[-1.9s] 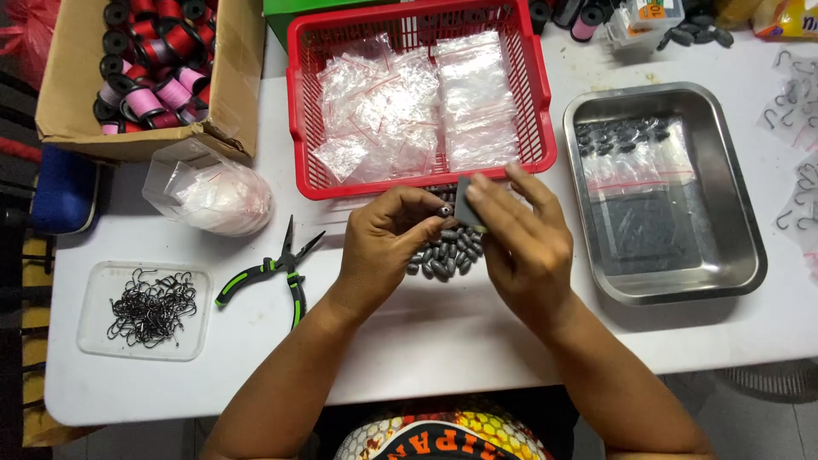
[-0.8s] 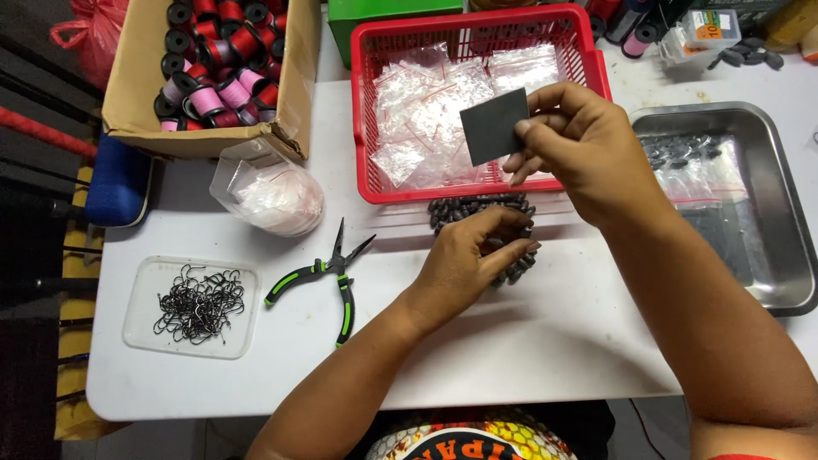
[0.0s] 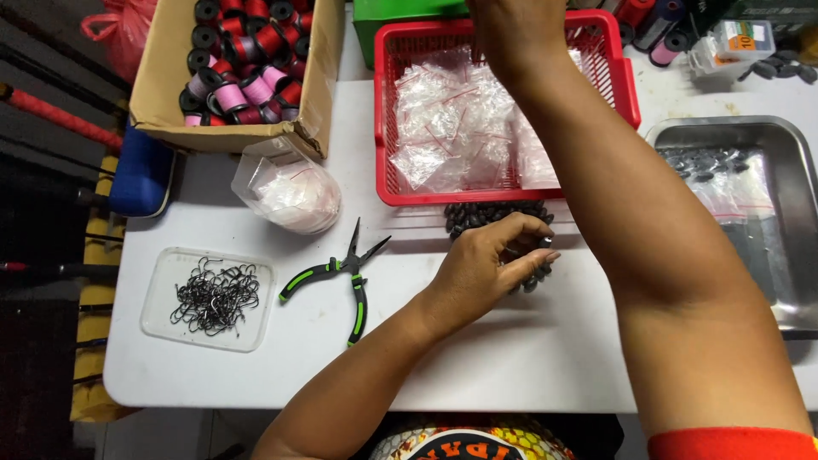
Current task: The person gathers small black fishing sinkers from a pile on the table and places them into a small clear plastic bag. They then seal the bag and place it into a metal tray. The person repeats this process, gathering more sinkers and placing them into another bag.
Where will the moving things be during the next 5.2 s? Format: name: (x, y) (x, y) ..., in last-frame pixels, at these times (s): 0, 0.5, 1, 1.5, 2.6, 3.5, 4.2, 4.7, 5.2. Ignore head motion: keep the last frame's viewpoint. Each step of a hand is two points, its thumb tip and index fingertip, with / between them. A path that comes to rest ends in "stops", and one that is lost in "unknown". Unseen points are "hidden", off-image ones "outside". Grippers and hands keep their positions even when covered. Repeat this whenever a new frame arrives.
small black fishing sinker: (546, 240) (543, 238) (541, 234) (538, 230) hidden hidden hidden hidden (522, 229)
small clear zip bag: hidden hidden hidden hidden hidden (433, 145) (544, 173) (545, 192) (545, 207)
left hand: (552, 259)/(547, 236) (550, 253)/(543, 235) (532, 231)/(526, 205) (543, 235)/(547, 212) (540, 256)/(539, 244) (521, 226)/(520, 212) (523, 222)/(524, 209) (539, 233)/(541, 223) (535, 232)/(529, 217)

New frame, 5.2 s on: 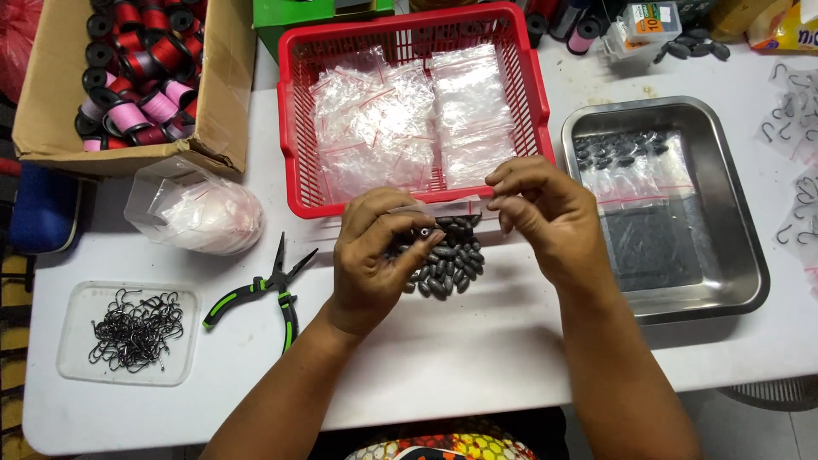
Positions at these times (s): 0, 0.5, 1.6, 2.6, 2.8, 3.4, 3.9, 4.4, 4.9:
small black fishing sinker: (424, 233) (438, 241) (413, 220) (413, 221) (414, 219) (429, 220) (427, 221) (425, 234) (422, 249)
small clear zip bag: (447, 208) (446, 214) (482, 188) (486, 190) (485, 188) (482, 193) (491, 193) (611, 165) (459, 244)
left hand: (439, 234)/(429, 220) (450, 244)/(442, 230) (426, 220)/(420, 208) (426, 220)/(420, 210) (427, 220)/(421, 209) (429, 225)/(429, 209) (433, 228)/(429, 212) (515, 385)/(504, 248) (393, 360)/(333, 164)
right hand: (502, 196)/(496, 194) (463, 228)/(452, 219) (479, 207)/(459, 189) (510, 190)/(464, 197) (476, 214)/(466, 192) (501, 194)/(468, 165) (560, 189)/(487, 144) (600, 245)/(586, 126) (434, 312)/(394, 232)

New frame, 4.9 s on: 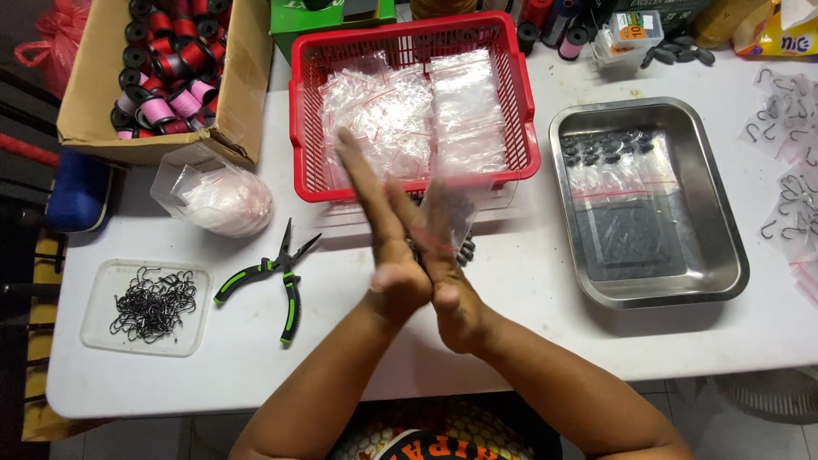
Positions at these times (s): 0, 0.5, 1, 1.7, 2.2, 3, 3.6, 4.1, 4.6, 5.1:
small black fishing sinker: (412, 222) (407, 234) hidden hidden hidden hidden hidden (488, 138) (467, 160) (434, 199)
small clear zip bag: (444, 215) (453, 200) (434, 252) (450, 255) (440, 248) (426, 259) (417, 219) (423, 221) (429, 228) (433, 230)
left hand: (376, 299)/(333, 140) (309, 228)/(290, 128) (458, 305)/(449, 189) (455, 283)/(441, 242) (449, 285)/(437, 220) (463, 293)/(435, 242) (374, 151)/(461, 195) (402, 165)/(450, 198) (400, 172)/(456, 205) (410, 186)/(461, 211)
right hand: (419, 273)/(386, 205) (411, 250)/(436, 189) (492, 204)/(427, 231) (490, 208)/(476, 226) (478, 217)/(444, 220) (516, 213)/(435, 262) (586, 154)/(583, 141) (483, 151)/(497, 127) (467, 166)/(473, 155) (436, 200)/(436, 189)

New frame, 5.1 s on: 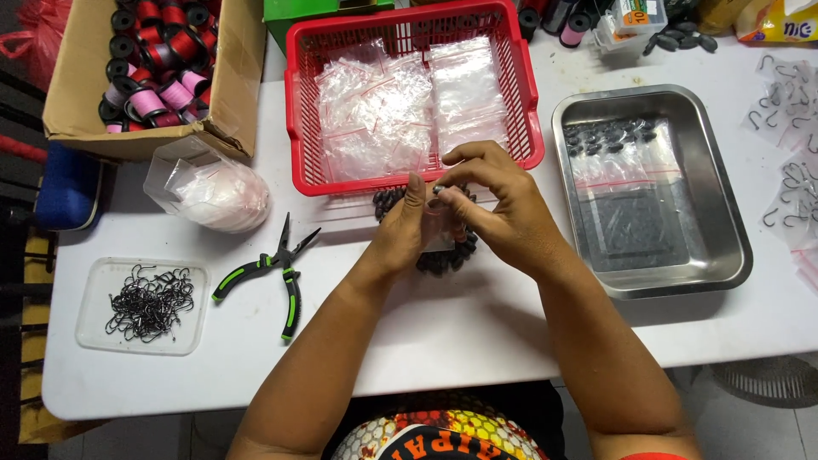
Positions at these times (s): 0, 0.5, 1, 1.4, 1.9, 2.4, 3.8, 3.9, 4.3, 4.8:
small clear zip bag: (437, 222) (438, 224) (442, 213) (455, 199) (446, 186) (456, 192) (450, 184) stops
left hand: (413, 177)/(465, 203) (413, 172)/(460, 187) (427, 177)/(472, 194) (472, 220)/(475, 212) (480, 210)/(476, 203) (452, 196)/(459, 184) (435, 184)/(439, 182) stops
right hand: (442, 192)/(442, 180) (434, 211)/(428, 197) (454, 200)/(454, 194) (474, 181)/(474, 181) (463, 189)/(472, 145) (464, 191)/(466, 185) (464, 183)/(462, 179) stops

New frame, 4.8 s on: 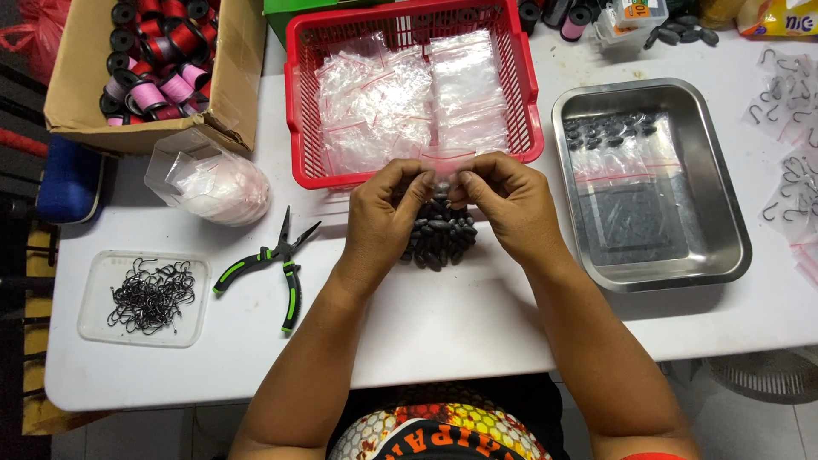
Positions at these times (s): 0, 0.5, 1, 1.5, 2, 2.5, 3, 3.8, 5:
left hand: (429, 173)/(435, 175) (426, 171)/(434, 174) (429, 172)/(436, 171) (430, 171)/(437, 173) (423, 173)/(431, 175) (421, 170)/(428, 175) (425, 169)/(431, 174) (449, 189)/(439, 166) (432, 169)/(439, 176)

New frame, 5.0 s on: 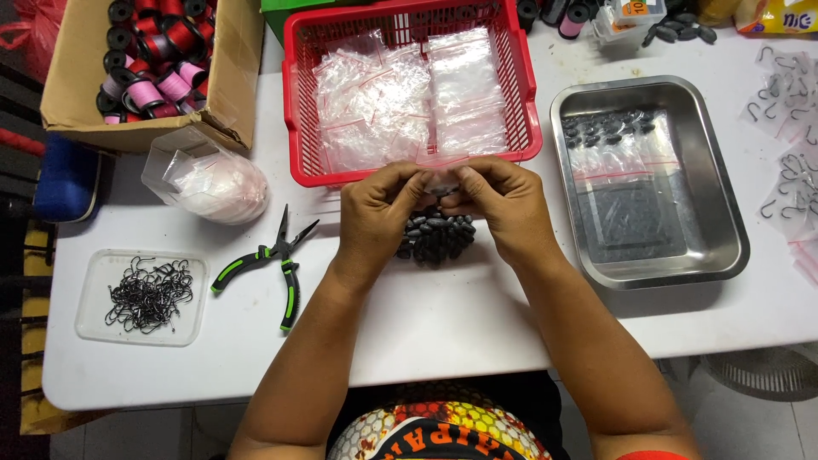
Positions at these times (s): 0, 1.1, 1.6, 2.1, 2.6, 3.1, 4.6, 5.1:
left hand: (430, 166)/(436, 173) (428, 166)/(438, 167) (423, 168)/(433, 168) (432, 177)/(437, 171) (437, 176)/(445, 173) (441, 180)/(449, 178) (435, 176)/(443, 173) (433, 176)/(442, 172)

